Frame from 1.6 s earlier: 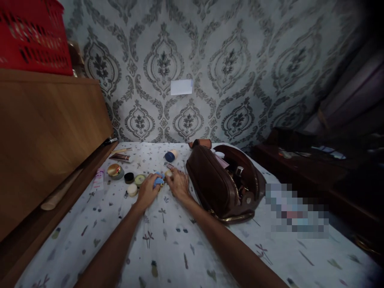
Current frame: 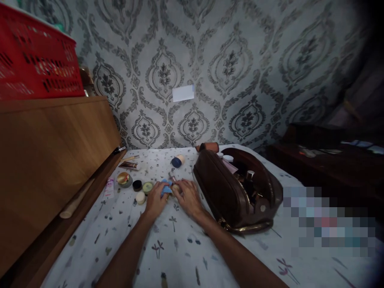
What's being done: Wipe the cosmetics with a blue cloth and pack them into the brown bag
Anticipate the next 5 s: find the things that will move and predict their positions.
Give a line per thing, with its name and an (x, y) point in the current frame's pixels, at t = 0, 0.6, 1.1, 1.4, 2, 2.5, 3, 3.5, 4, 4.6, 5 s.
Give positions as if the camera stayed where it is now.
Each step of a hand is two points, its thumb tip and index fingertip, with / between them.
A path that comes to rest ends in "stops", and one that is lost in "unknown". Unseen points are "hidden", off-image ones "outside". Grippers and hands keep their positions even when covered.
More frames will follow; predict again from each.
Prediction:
blue cloth: (166, 188) (166, 186) (175, 185) (173, 179) (143, 171) (155, 173) (168, 195) (164, 181) (175, 213) (169, 208) (175, 218)
metallic rose-gold tube: (128, 166) (128, 166) (128, 166) (128, 166) (134, 164) (140, 163) (156, 175) (156, 175) (165, 189) (168, 195) (173, 206)
small pale yellow jar: (175, 189) (186, 181) stops
gold lipstick: (174, 192) (174, 192) (174, 192) (174, 192) (174, 192) (174, 192) (174, 192) (174, 192) (178, 201) (176, 194) (176, 194)
left hand: (165, 191)/(170, 186) (166, 190)/(168, 182) (176, 190)/(177, 184) (174, 183)/(175, 178) (143, 168)/(146, 166) (151, 171)/(156, 169) (166, 195)/(168, 193) (165, 188)/(165, 184) (169, 214)/(175, 192) (165, 214)/(174, 201) (173, 226)/(178, 203)
right hand: (174, 188)/(173, 183) (181, 226)/(178, 220) (179, 234)/(182, 230) (185, 231)/(185, 230) (185, 226)/(184, 232) (184, 224)/(183, 231) (184, 225)/(183, 231) (184, 225)/(181, 229) (187, 221)/(183, 220) (184, 223)/(178, 209) (178, 230)/(182, 215)

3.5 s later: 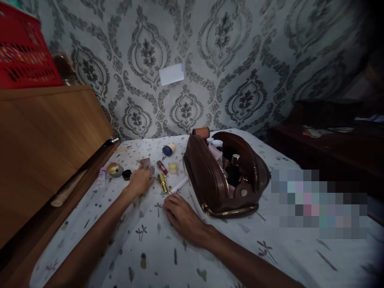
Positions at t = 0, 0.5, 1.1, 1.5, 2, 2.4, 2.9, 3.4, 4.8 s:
blue cloth: (151, 170) (159, 199) (154, 195) (157, 204) (161, 198) (154, 191) (145, 190) (152, 196) (135, 194)
metallic rose-gold tube: (145, 164) (151, 176) (155, 183) (158, 192) (160, 194) (165, 201) (160, 194) (161, 195) (155, 199)
left hand: (152, 176)/(153, 172) (153, 200)/(159, 179) (150, 200)/(159, 188) (155, 211)/(161, 189) (164, 203)/(170, 193) (154, 192)/(157, 184) (145, 187)/(144, 191) (148, 191)/(149, 192) (134, 181)/(132, 192)
right hand: (166, 209)/(163, 214) (168, 206)/(164, 206) (167, 208)/(163, 195) (160, 215)/(166, 201) (170, 209)/(169, 204) (172, 212)/(170, 204) (170, 208)/(167, 194) (168, 203)/(168, 194) (170, 203)/(169, 193)

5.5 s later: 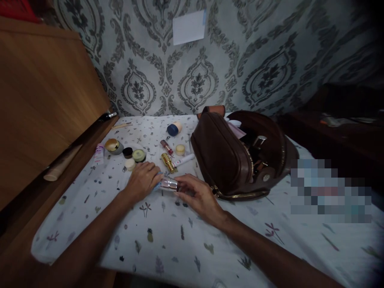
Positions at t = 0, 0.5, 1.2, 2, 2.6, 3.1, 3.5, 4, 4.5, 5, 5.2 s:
blue cloth: (157, 186) (147, 183) (141, 171) (158, 193) (156, 193) (153, 200) (148, 194) stops
metallic rose-gold tube: (165, 184) (161, 184) (160, 180) (179, 181) (187, 201) (178, 208) (176, 208) (173, 207) (167, 195) (165, 189) (168, 194)
left hand: (163, 173)/(159, 176) (150, 166)/(146, 178) (138, 160)/(140, 172) (161, 168)/(156, 181) (150, 167)/(160, 160) (157, 170)/(159, 183) (150, 164)/(155, 181) (151, 166)/(154, 179) (152, 164)/(154, 177) stops
right hand: (175, 192)/(173, 182) (172, 195)/(172, 183) (176, 192)/(172, 180) (171, 195)/(170, 185) (176, 184)/(174, 196) (167, 207)/(173, 205) (173, 191)/(170, 197) (171, 201)/(168, 186) (170, 209)/(166, 189) (174, 191)/(168, 188) (173, 191)/(167, 189)

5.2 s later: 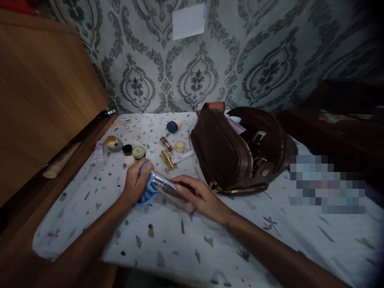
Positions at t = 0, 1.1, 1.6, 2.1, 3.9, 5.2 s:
blue cloth: (147, 187) hidden hidden hidden (234, 69) (246, 139)
metallic rose-gold tube: (168, 190) (177, 189) (207, 187) outside (290, 56) (248, 105)
right hand: (173, 186)/(167, 184) (177, 202)/(174, 174) (214, 199)/(205, 168) outside (323, 81)/(324, 80) (247, 97)/(252, 107)

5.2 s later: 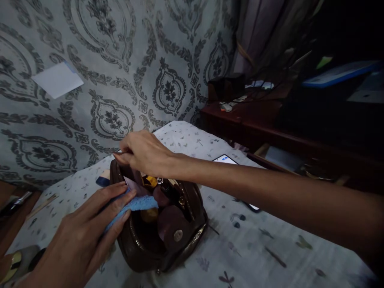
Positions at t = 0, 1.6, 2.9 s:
blue cloth: (133, 208) (132, 203) (102, 263)
left hand: (120, 218)/(135, 193) (120, 210)/(135, 186) (88, 269)/(102, 252)
right hand: (118, 154)/(129, 161) (126, 157)/(125, 159) outside

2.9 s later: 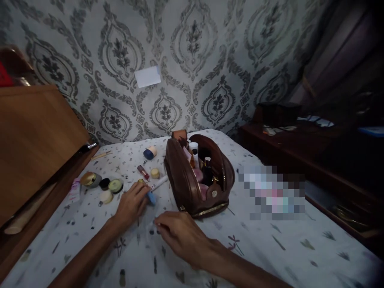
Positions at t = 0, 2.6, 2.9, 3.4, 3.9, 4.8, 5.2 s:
blue cloth: (151, 197) hidden (121, 208) (132, 216) (127, 209) stops
pink and white tube: (74, 191) hidden (133, 207) (146, 217) (142, 209) (142, 217) (138, 211)
right hand: (160, 227)/(152, 228) (142, 205)/(142, 189) (140, 201)/(143, 190) (142, 198)/(149, 193) (140, 220)/(139, 195) (136, 207)/(139, 203) (133, 221)/(136, 204)

